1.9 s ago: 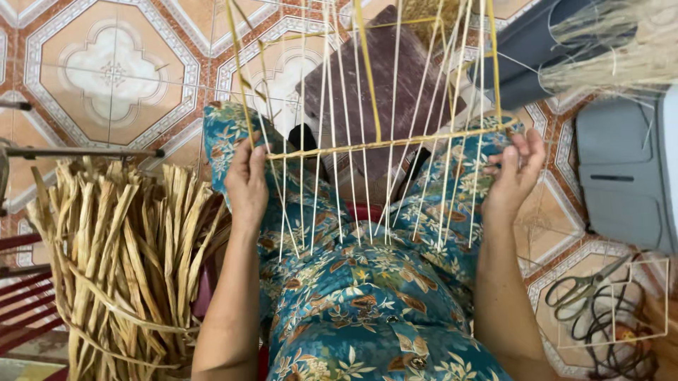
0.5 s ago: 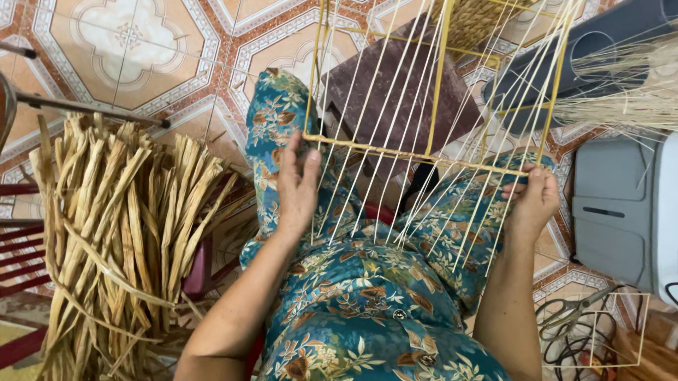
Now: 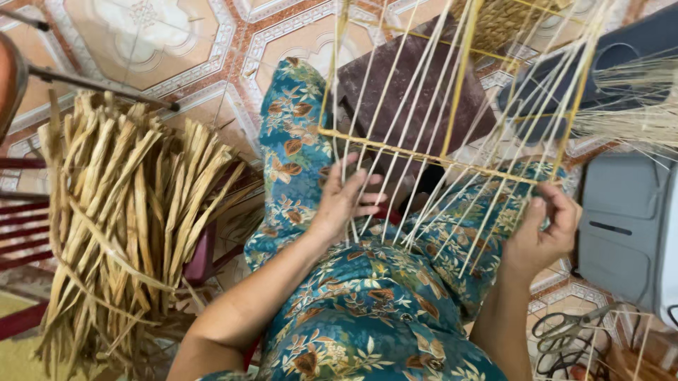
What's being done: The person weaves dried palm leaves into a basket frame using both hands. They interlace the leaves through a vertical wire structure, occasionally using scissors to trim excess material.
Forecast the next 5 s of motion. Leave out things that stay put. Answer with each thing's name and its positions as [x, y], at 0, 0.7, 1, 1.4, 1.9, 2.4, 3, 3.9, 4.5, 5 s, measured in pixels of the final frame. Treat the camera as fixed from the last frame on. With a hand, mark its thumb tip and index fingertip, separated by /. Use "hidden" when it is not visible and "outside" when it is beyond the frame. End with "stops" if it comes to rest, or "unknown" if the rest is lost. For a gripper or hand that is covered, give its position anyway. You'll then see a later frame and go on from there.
wire basket frame with white spokes: [456, 90] [442, 96] stops
dark red plastic chair: [23, 233] [23, 233] [23, 233] [23, 233] outside outside outside outside stops
bundle of dried leaves: [127, 212] [127, 212] [127, 212] [127, 212] [146, 210] [161, 191] [177, 175] [164, 172] stops
pale dried leaf strip: hidden hidden hidden hidden hidden hidden hidden hidden [385, 216] [649, 268]
left hand: [362, 174]/[354, 156] [118, 163]/[118, 153] outside outside outside outside outside [47, 216]/[66, 215] [326, 335]/[342, 309] [334, 206]/[345, 182]
right hand: [539, 201]/[545, 190] [416, 221]/[409, 199] [414, 221]/[406, 198] [397, 218]/[388, 199] [393, 216]/[383, 197] [391, 217]/[382, 199] [390, 218]/[381, 200] [391, 218]/[383, 199] [375, 257]/[380, 232] outside

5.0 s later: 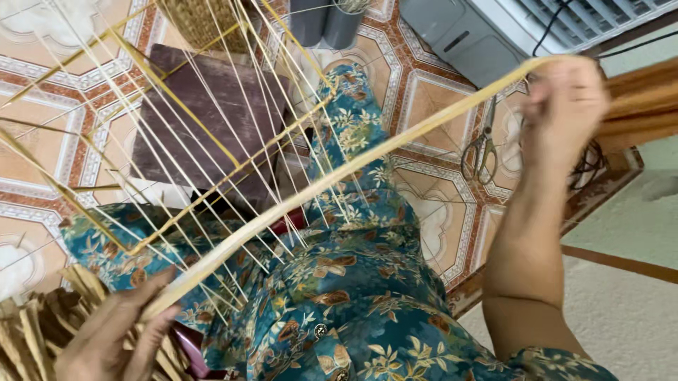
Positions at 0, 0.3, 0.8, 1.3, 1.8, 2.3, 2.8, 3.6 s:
pale dried leaf strip: [344, 175] [564, 79] [527, 146] [525, 132] [249, 357] hidden hidden hidden
brownish dried leaf strip: hidden hidden hidden hidden hidden hidden outside [209, 222]
left hand: [169, 308]/[161, 279] [131, 293]/[120, 265] [158, 275]/[148, 247] [156, 310]/[142, 278] outside [82, 371]/outside outside [174, 295]/[166, 266]
right hand: [556, 69]/[547, 78] [593, 156]/[590, 162] [541, 228]/[535, 230] [578, 168]/[569, 168] [287, 192]/[280, 200] [268, 201]/[259, 206] [227, 234]/[218, 244] [230, 173]/[230, 187]

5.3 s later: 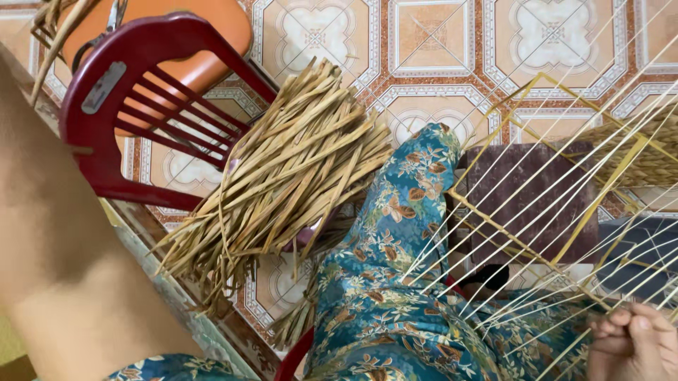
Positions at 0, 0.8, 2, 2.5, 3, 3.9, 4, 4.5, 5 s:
wire basket frame with white spokes: [577, 201] [586, 205] [624, 225] [630, 225] [632, 225] [631, 237] [631, 237] [613, 236] [623, 241]
brownish dried leaf strip: [53, 48] [84, 44] hidden hidden hidden hidden hidden hidden hidden
dried leaf strip: hidden hidden outside [610, 309] [648, 297] [525, 257] [526, 256] [498, 259] [492, 263]
left hand: [74, 39]/[79, 13] [202, 30]/[200, 22] [547, 319]/[571, 297] [463, 199]/[463, 186] [449, 195]/[456, 185] [417, 172]/[409, 164] [414, 166]/[405, 155] [453, 189]/[456, 187] [472, 218]/[477, 210]
right hand: [637, 326]/[632, 328] [641, 339]/[638, 339] outside [612, 310]/[610, 302] [530, 241]/[542, 245] [497, 233]/[503, 243] [492, 230]/[495, 239] [504, 267]/[496, 268] [490, 274]/[483, 275]

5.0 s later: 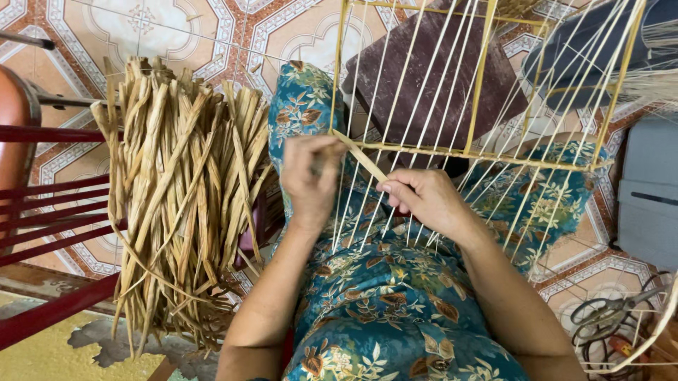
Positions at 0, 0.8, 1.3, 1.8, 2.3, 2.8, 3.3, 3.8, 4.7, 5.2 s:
wire basket frame with white spokes: [477, 85] [475, 89] [466, 90] [459, 94] [468, 89] [466, 94] [455, 98] [455, 95] [464, 83] [467, 84]
dried leaf strip: [379, 177] [408, 176] [383, 179] [381, 179] [373, 167] [405, 102] [437, 135] [386, 167] [392, 158] [384, 167]
left hand: [334, 147]/[333, 138] [341, 146]/[341, 134] [335, 130]/[337, 130] [345, 141]/[352, 139] [346, 136]/[346, 130] [360, 145]/[354, 147] [354, 150]/[354, 148] [362, 138]/[365, 149] [372, 149]/[374, 147] [367, 131]/[367, 134]
right hand: [387, 186]/[385, 189] [417, 136]/[405, 138] [346, 124]/[345, 125] [369, 152]/[381, 149] [378, 182]/[383, 176] [373, 146]/[371, 138] [356, 140]/[361, 138] [398, 168]/[405, 176] [403, 144]/[401, 144] [379, 134]/[375, 133]

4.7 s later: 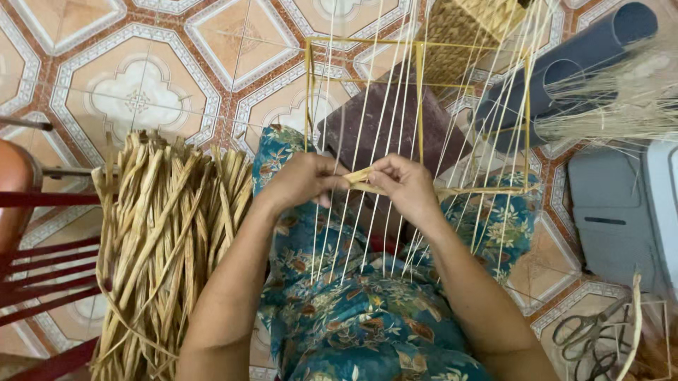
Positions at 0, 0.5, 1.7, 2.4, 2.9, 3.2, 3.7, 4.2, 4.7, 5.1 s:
dried leaf strip: [366, 185] [359, 194] [380, 196] [380, 196] [380, 196] [380, 196] [386, 203] stops
long dried leaf strip: hidden hidden hidden [307, 186] [537, 205] [523, 204] [499, 202] [498, 199] [510, 242] [494, 181]
left hand: [346, 178]/[348, 176] [340, 162]/[340, 165] [165, 204]/[148, 200] [299, 204]/[297, 182] [205, 216]/[203, 209] [304, 187]/[306, 177] [347, 171]/[343, 165] [347, 165]/[340, 157] [360, 176]/[362, 168] [349, 167]/[345, 156]
right hand: [374, 172]/[372, 172] [351, 165]/[348, 164] [449, 202]/[443, 193] [383, 159]/[375, 149] [525, 174]/[522, 173] [509, 187]/[508, 180] [375, 169]/[372, 166] [371, 165]/[368, 159] [372, 174]/[365, 170] [372, 165]/[373, 164]

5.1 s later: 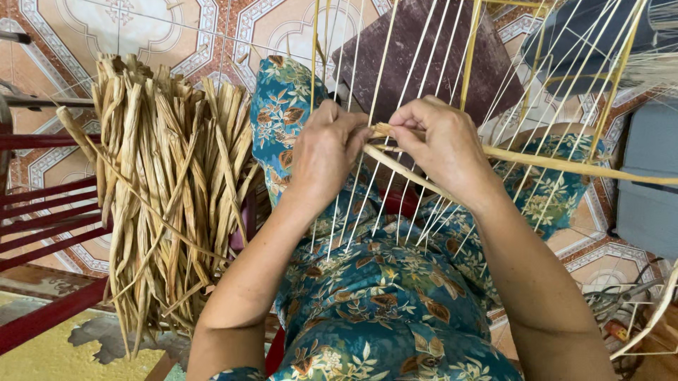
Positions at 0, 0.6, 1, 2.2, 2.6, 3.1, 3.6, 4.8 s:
dried leaf strip: [408, 175] [410, 173] [377, 156] [417, 167] [404, 158] [424, 174] [397, 155] [456, 77]
long dried leaf strip: [540, 162] [544, 130] [547, 181] [443, 71] [530, 96] [522, 181] [494, 119] [483, 194]
left hand: [366, 133]/[363, 120] [365, 148]/[361, 144] [370, 131]/[364, 123] [380, 132]/[376, 132] [386, 135]/[382, 138] [394, 114]/[397, 132] [394, 126]/[390, 120] [398, 128]/[397, 130]
right hand: [394, 133]/[395, 131] [372, 140]/[375, 127] [376, 146]/[388, 139] [404, 116]/[401, 114] [399, 114]/[394, 109] [433, 157]/[444, 160] [397, 167]/[405, 151] [435, 120]/[432, 119]

